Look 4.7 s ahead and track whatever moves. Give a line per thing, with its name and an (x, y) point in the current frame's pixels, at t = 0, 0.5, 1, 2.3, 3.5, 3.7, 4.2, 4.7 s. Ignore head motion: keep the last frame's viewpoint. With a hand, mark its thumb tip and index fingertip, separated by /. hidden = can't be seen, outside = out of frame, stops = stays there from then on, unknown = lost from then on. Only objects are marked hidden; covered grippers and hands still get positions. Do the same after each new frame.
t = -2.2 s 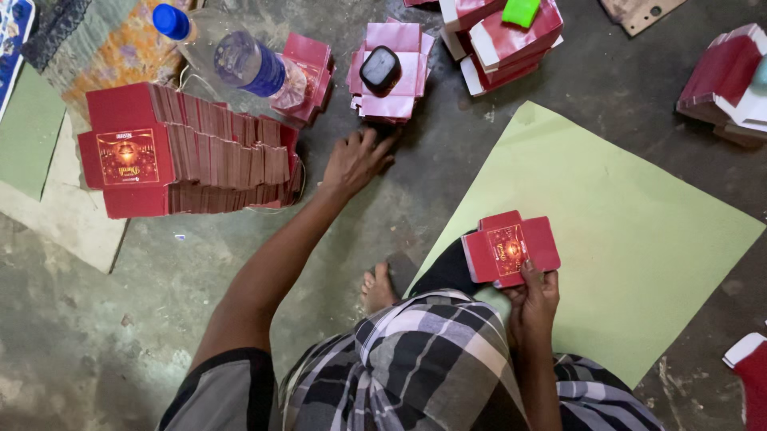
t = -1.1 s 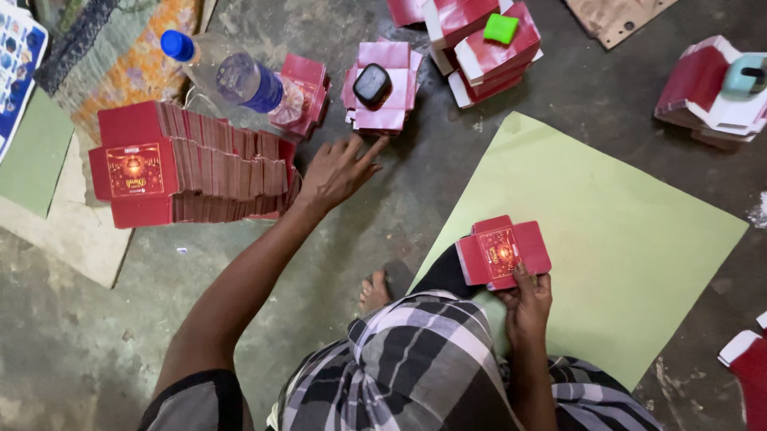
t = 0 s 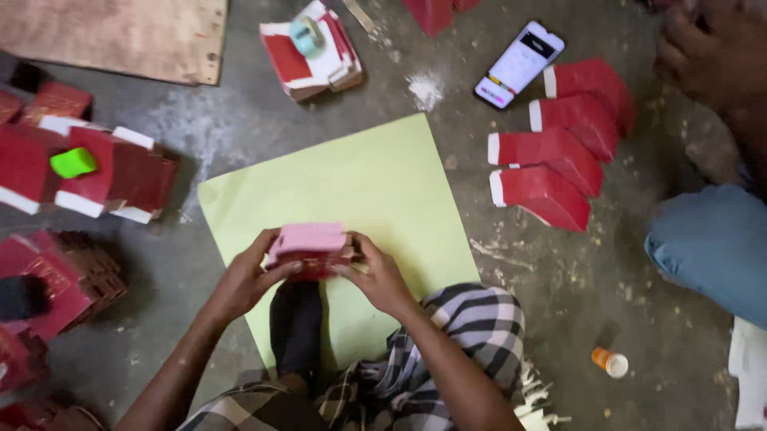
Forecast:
stack of flat red printed box blanks: (312, 251) (313, 265) (323, 255) (332, 270) (318, 238) (330, 241) (317, 242) (315, 234)
left hand: (301, 266)/(290, 232) (312, 282)/(304, 232) (318, 274)/(311, 238) (325, 274)/(317, 245) (314, 241)/(290, 222) (327, 243)/(301, 222) (310, 240)/(290, 225) (306, 233)/(289, 222)
right hand: (338, 269)/(345, 235) (324, 281)/(341, 222) (325, 277)/(335, 232) (336, 267)/(343, 236) (429, 323)/(421, 312) (634, 44)/(623, 42) (539, 154)/(540, 148) (570, 124)/(579, 107)

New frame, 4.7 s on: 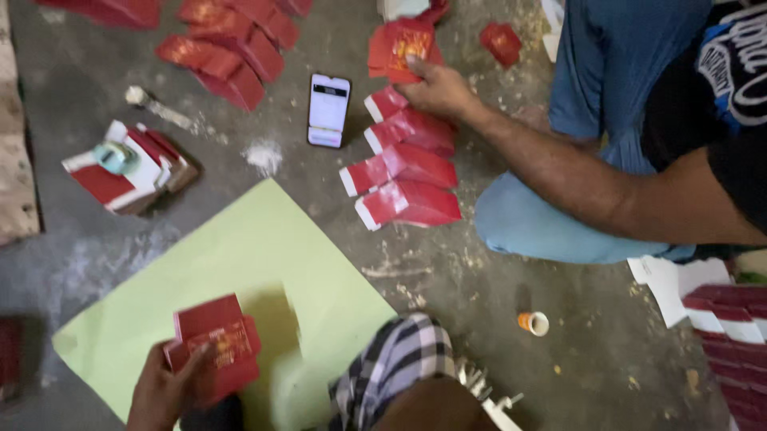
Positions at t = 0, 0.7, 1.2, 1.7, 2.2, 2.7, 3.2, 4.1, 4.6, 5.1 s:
stack of flat red printed box blanks: (217, 347) (212, 350) (216, 349) (228, 360) (249, 363) (255, 360) (240, 375) (251, 382) (262, 353) (253, 350)
left hand: (203, 352)/(184, 348) (201, 358)/(183, 352) (207, 349)/(190, 344) (210, 365)/(205, 345) (172, 365)/(212, 345) (202, 363)/(219, 330) (232, 398)/(206, 355) (235, 401)/(220, 370) (246, 359)/(223, 354) (222, 390)/(231, 350)
right hand: (394, 152)/(395, 134) (399, 98)/(399, 85) (416, 167)/(468, 124) (262, 334)/(267, 308) (274, 341)/(261, 332) (279, 345)/(277, 327) (263, 381)/(253, 325) (278, 379)/(257, 345) (278, 341)/(278, 327) (297, 351)/(273, 332)

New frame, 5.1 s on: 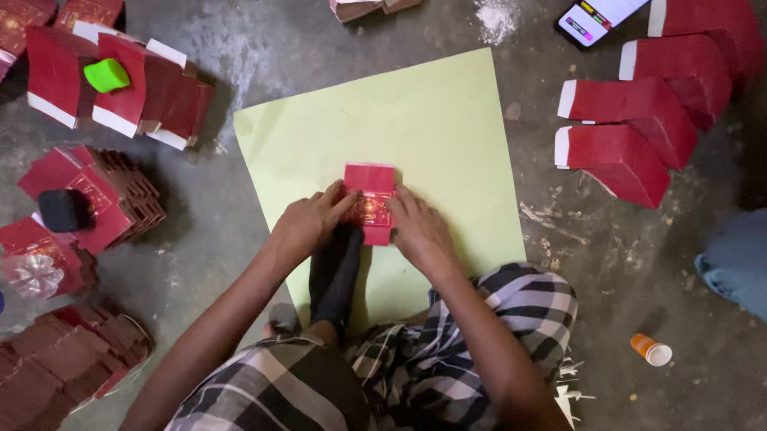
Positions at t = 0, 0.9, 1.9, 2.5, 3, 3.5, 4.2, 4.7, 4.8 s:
stack of flat red printed box blanks: (370, 206) (362, 214) (354, 212) stops
left hand: (329, 223)/(352, 194) (330, 226)/(351, 200) (345, 222)/(342, 219) (340, 251)/(352, 227) (349, 251)/(358, 229) (344, 255)/(354, 237) (315, 221)/(304, 191) (312, 227)/(301, 199) (317, 230)/(304, 198)
right hand: (407, 230)/(396, 201) (388, 237)/(388, 206) (383, 236)/(371, 261) (360, 257)/(372, 270) (359, 256)/(364, 274) (362, 260)/(370, 280) (357, 264)/(352, 261) stops

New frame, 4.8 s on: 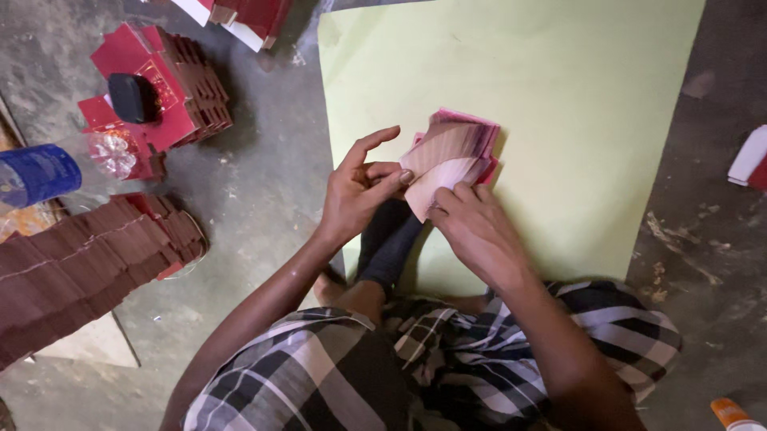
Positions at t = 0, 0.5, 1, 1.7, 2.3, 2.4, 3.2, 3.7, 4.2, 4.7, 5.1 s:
left hand: (402, 175)/(392, 129) (404, 167)/(400, 126) (406, 162)/(410, 130) (411, 158)/(413, 126) (415, 156)/(418, 125) (419, 157)/(424, 128) (425, 150)/(431, 121) (428, 148)/(435, 122) (433, 145)/(438, 118) (434, 151)/(441, 126) (440, 149)/(447, 121)

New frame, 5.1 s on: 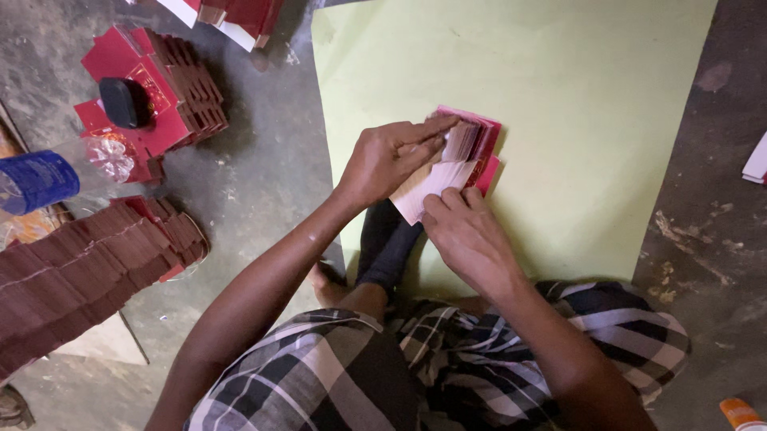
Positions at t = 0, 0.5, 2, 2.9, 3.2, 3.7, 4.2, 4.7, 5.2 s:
left hand: (441, 147)/(448, 117) (446, 147)/(447, 115) (419, 162)/(412, 114) (425, 162)/(429, 129) (428, 160)/(430, 126) (430, 151)/(439, 121) (437, 151)/(443, 120) (440, 149)/(446, 118) (447, 146)/(451, 116)
right hand: (437, 230)/(436, 227) (434, 230)/(433, 225) (454, 229)/(445, 220) (453, 230)/(444, 221) stops

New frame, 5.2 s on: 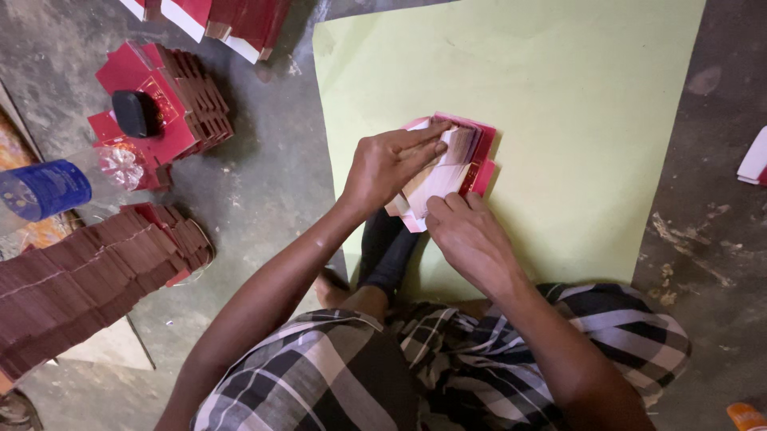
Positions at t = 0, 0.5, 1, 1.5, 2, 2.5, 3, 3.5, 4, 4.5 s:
stack of flat red printed box blanks: (445, 169) (443, 168) (445, 166) (444, 169) (449, 169) (451, 189) (410, 228) (406, 224) (400, 224) (326, 186)
left hand: (439, 149)/(443, 120) (443, 149)/(450, 118) (449, 147)/(449, 118) (453, 145)/(455, 116) (432, 200)/(454, 163) (427, 197)/(432, 164) (384, 219)/(393, 209) (360, 231)/(396, 198) (370, 216)/(376, 209) (233, 189)/(219, 167)
right hand: (440, 231)/(437, 227) (437, 231)/(436, 225) (438, 229)/(436, 223) (440, 232)/(441, 228) (503, 155)/(474, 156) (469, 202)/(492, 171) (440, 269)/(442, 221) (435, 255)/(439, 221) (432, 254)/(442, 212) (363, 198)/(366, 179)

